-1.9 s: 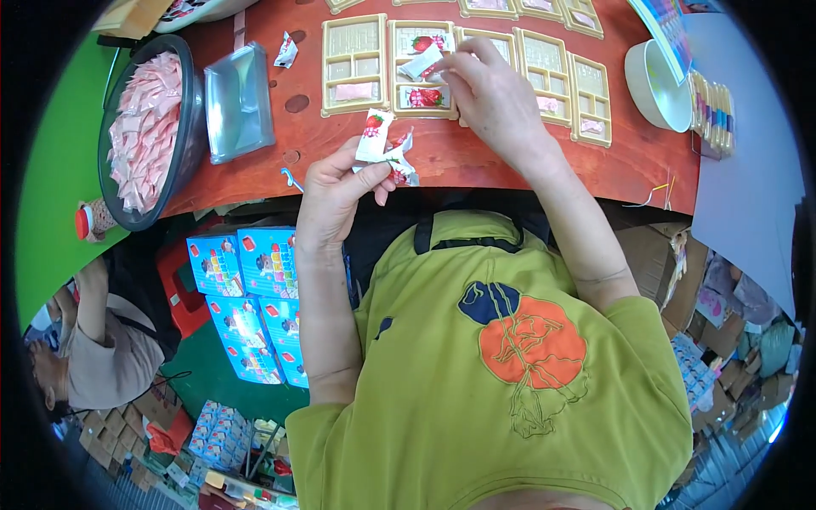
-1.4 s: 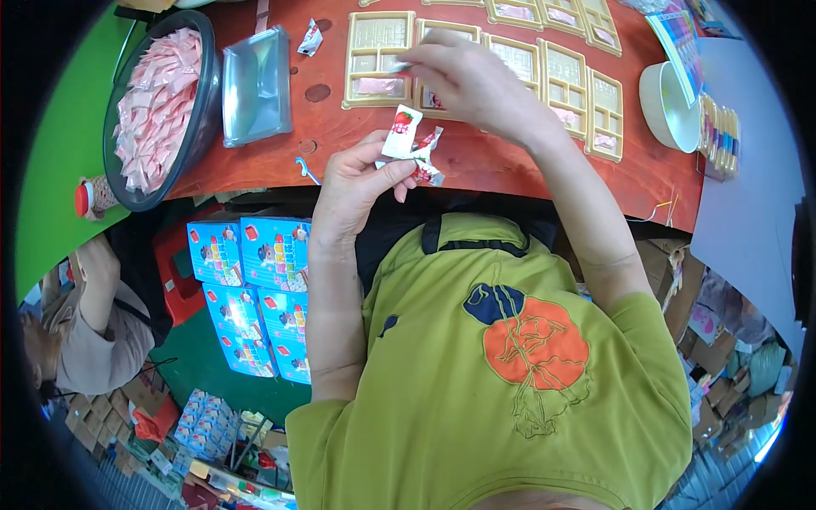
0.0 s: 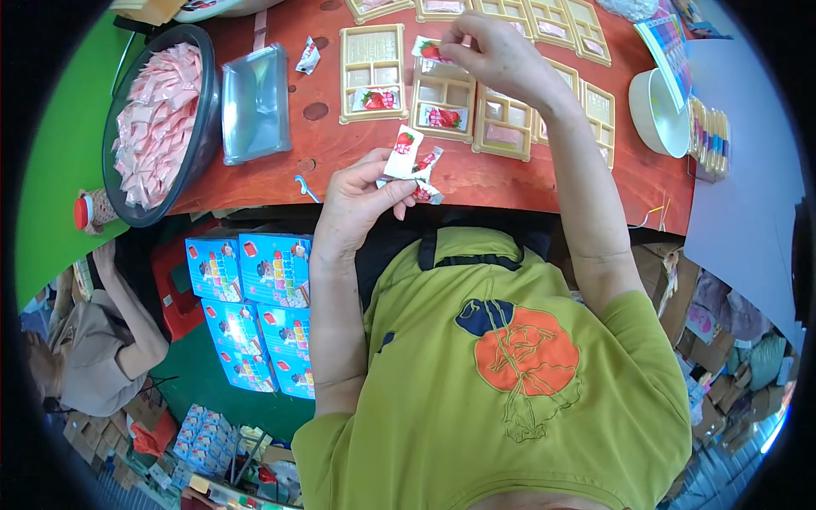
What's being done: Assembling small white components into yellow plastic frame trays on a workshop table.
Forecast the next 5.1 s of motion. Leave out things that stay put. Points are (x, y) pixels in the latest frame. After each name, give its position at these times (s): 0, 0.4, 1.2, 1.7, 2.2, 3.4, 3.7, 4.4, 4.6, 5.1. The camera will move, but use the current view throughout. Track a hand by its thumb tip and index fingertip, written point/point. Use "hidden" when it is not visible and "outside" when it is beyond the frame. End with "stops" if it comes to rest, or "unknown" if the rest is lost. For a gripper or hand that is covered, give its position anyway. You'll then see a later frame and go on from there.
strawberry-print sachet: (431, 50) (447, 62) (513, 138) stops
strawberry-print sachet: (404, 150) (401, 151) (496, 136) (550, 125) (558, 129) stops
strawberry-print sachet: (428, 162) (425, 162) (499, 157) (500, 135) (546, 148) (592, 142) (598, 147) stops
strawberry-print sachet: hidden hidden hidden hidden hidden (535, 135) (535, 126) (576, 38) (573, 42) hidden
strawberry-print sachet: (425, 193) (424, 192) (495, 174) (496, 154) (543, 165) (555, 157) (554, 152) (490, 103) (480, 103) (495, 71)
left hand: (413, 183)/(418, 175) (411, 185)/(417, 174) (491, 162)/(495, 153) (489, 141)/(493, 129) (541, 156)/(544, 152) (552, 147)/(554, 138) (557, 134)/(557, 127) (488, 90)/(486, 86) (475, 87)/(472, 83) (484, 57)/(483, 56)
right hand: (444, 47)/(448, 42) (467, 54)/(473, 52) (521, 123)/(508, 109) (570, 140)/(569, 135) (562, 141)/(548, 131) (598, 150)/(598, 138) (570, 135)/(559, 128) (602, 35)/(598, 29) (595, 40)/(599, 36) (566, 39)/(561, 41)

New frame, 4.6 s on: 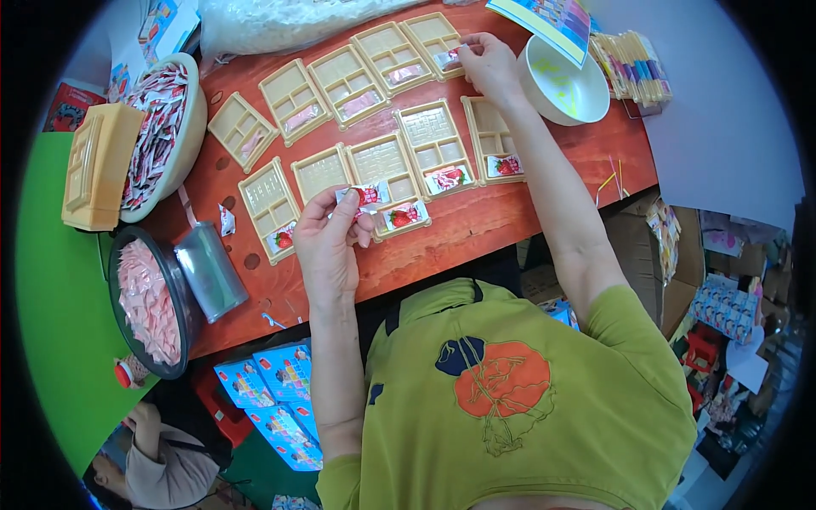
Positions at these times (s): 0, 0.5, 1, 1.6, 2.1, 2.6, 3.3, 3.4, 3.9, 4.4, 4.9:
yellow plastic compartment tray: (393, 59) (393, 59) (393, 59) (393, 59) (393, 59) (393, 59) (388, 50) (383, 49) (380, 48) (381, 51) (389, 50)
strawberry-print sachet: (366, 195) (365, 158) (375, 164) (361, 151) (356, 139) (356, 107) stops
left hand: (349, 191)/(348, 185) (344, 157)/(347, 151) (359, 150)/(361, 141) (362, 153)/(348, 135) (357, 143)/(347, 124) (325, 110)/(334, 117) (405, 113)/(393, 99) (416, 109)/(404, 92) (385, 73)/(388, 61) (380, 70)/(382, 63) (412, 94)/(414, 88)
right hand: (462, 47)/(466, 38) (421, 76)/(424, 76) (428, 73)/(419, 66) (435, 79)/(415, 68) (394, 115)/(377, 103) (367, 96)/(385, 106) (413, 73)/(419, 58) (409, 74)/(416, 61) (415, 73)/(414, 60) (404, 60)/(405, 54) (465, 56)/(466, 48)

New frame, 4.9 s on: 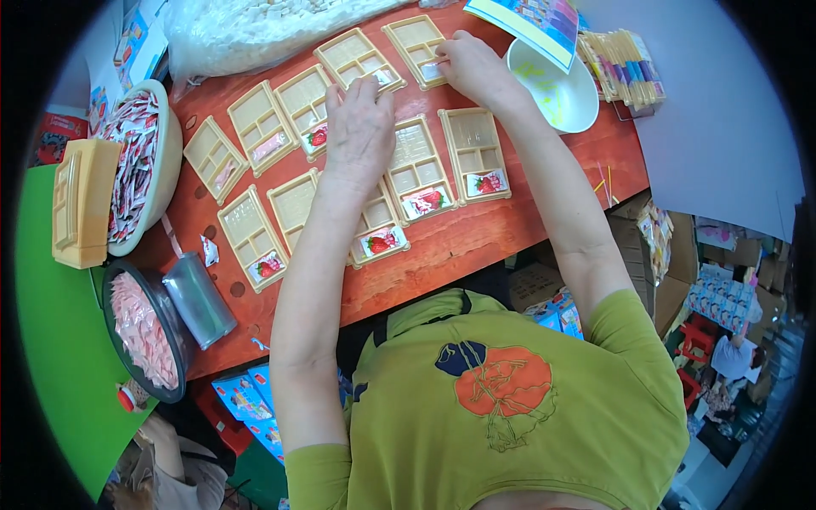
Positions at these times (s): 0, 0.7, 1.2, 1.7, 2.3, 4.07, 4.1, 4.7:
yellow plastic compartment tray: (263, 126) (263, 126) (263, 126) (263, 126) (263, 126) (256, 128) (259, 128) (235, 135)
yellow plastic compartment tray: (420, 50) (441, 52) (435, 58) (436, 56) (440, 56) stops
strawberry-print sachet: (209, 251) (209, 251) (209, 251) (209, 251) (209, 251) (271, 144) (274, 143) (272, 150)
left hand: (385, 110)/(387, 104) (421, 101)/(424, 94) (415, 132)/(413, 121) (370, 186)/(360, 166) (321, 180)/(313, 163) (235, 191)/(232, 181) (234, 192)/(232, 185) (162, 158)/(154, 174)
right hand: (441, 62)/(442, 53) (444, 62)/(454, 59) (463, 89)/(449, 72) (454, 92)/(445, 73) (449, 68)/(454, 63) (274, 133)/(279, 122) (279, 133)/(283, 121) (261, 173)/(258, 164)

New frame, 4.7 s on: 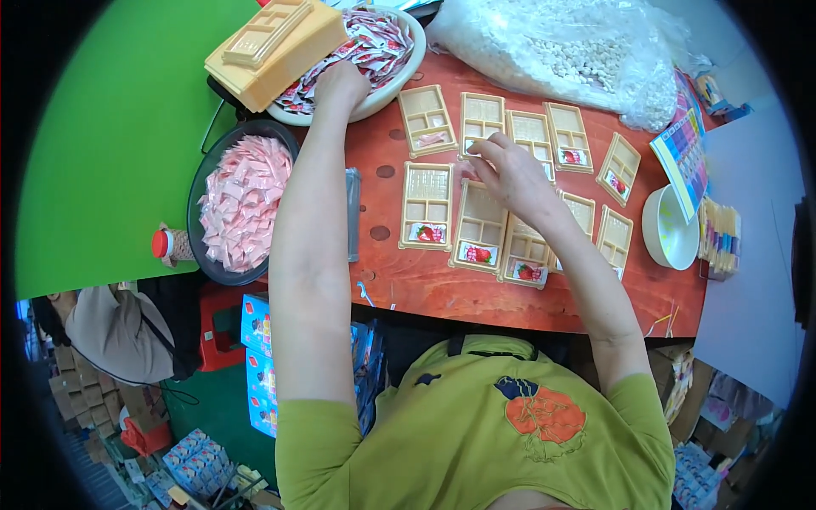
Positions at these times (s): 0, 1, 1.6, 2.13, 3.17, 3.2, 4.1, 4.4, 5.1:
yellow plastic compartment tray: (427, 120) (427, 120) (439, 116) (439, 117) (449, 129) (449, 129) (449, 129) (441, 129) (455, 126)
yellow plastic compartment tray: (482, 124) (482, 124) (482, 124) (482, 124) (508, 140) (506, 140) (495, 138) (491, 136) (498, 139)
yellow plastic compartment tray: (530, 139) (530, 139) (530, 139) (536, 132) (545, 152) (545, 152) (554, 155) stops
yellow plastic compartment tray: (569, 138) (569, 138) (569, 138) (569, 138) (585, 142) stops
strawberry-print sachet: hidden (437, 130) (440, 137) (443, 139) (455, 150) stops
left hand: (376, 79)/(355, 83) (406, 132)/(408, 130) (455, 164)/(451, 155) (484, 162)/(474, 142) (529, 201)/(523, 174) (532, 203)/(526, 176) (545, 201)/(532, 173) (505, 175)/(483, 151) (495, 174)/(479, 151)
right hand: (479, 160)/(479, 152) (454, 130)/(451, 121) (476, 152)/(456, 132) (511, 160)/(508, 140) (569, 170)/(573, 163) (569, 171)/(573, 163) (584, 159)/(590, 144) (556, 166)/(562, 144) (560, 159)/(568, 138)

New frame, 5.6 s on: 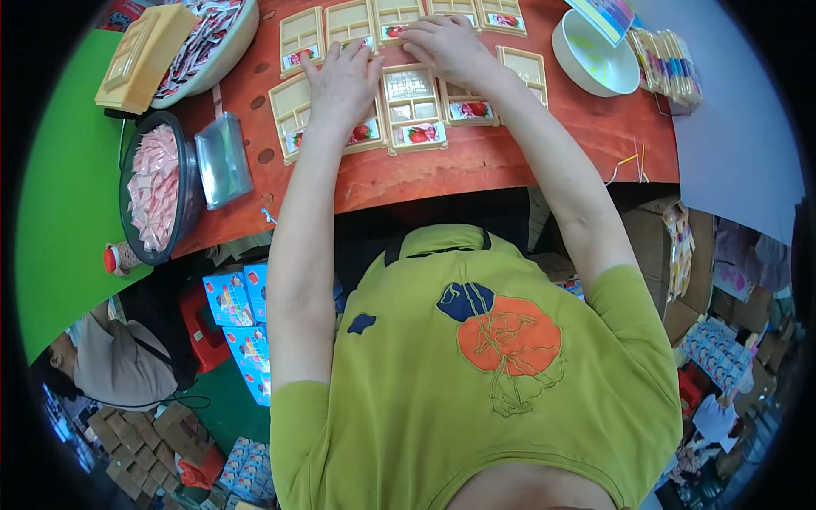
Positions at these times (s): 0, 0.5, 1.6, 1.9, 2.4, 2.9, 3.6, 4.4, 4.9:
yellow plastic compartment tray: (361, 115) (353, 103) (356, 101) (350, 104) (342, 100) stops
yellow plastic compartment tray: (414, 108) (409, 98) (419, 83) stops
yellow plastic compartment tray: (467, 98) (467, 98) (465, 76) (465, 73) stops
left hand: (376, 62)/(363, 50) (400, 146)/(384, 114) (395, 146)/(383, 130) (414, 160)/(396, 147) (364, 148)/(341, 129) (310, 124)/(301, 113) (426, 68)/(408, 51) (432, 72)/(410, 48) (433, 69)/(411, 48)
right hand: (409, 47)/(406, 36) (405, 132)/(400, 98) (467, 104)/(472, 66) (436, 107)/(438, 70) (422, 76)/(412, 47) outside outside (395, 1)/outside outside

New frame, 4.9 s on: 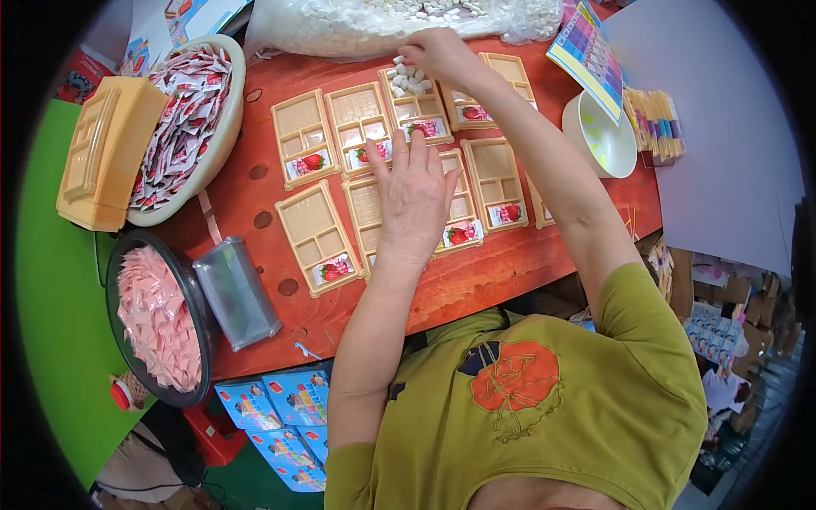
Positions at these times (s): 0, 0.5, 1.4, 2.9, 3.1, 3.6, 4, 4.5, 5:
right hand: (399, 58)/(400, 53) (410, 75)/(404, 66) (430, 14)/(441, 7) (462, 67)/(454, 52) (466, 64)/(458, 53) (412, 12)/(416, 8) (427, 9)/(425, 8) (453, 68)/(449, 55) (460, 65)/(458, 56)

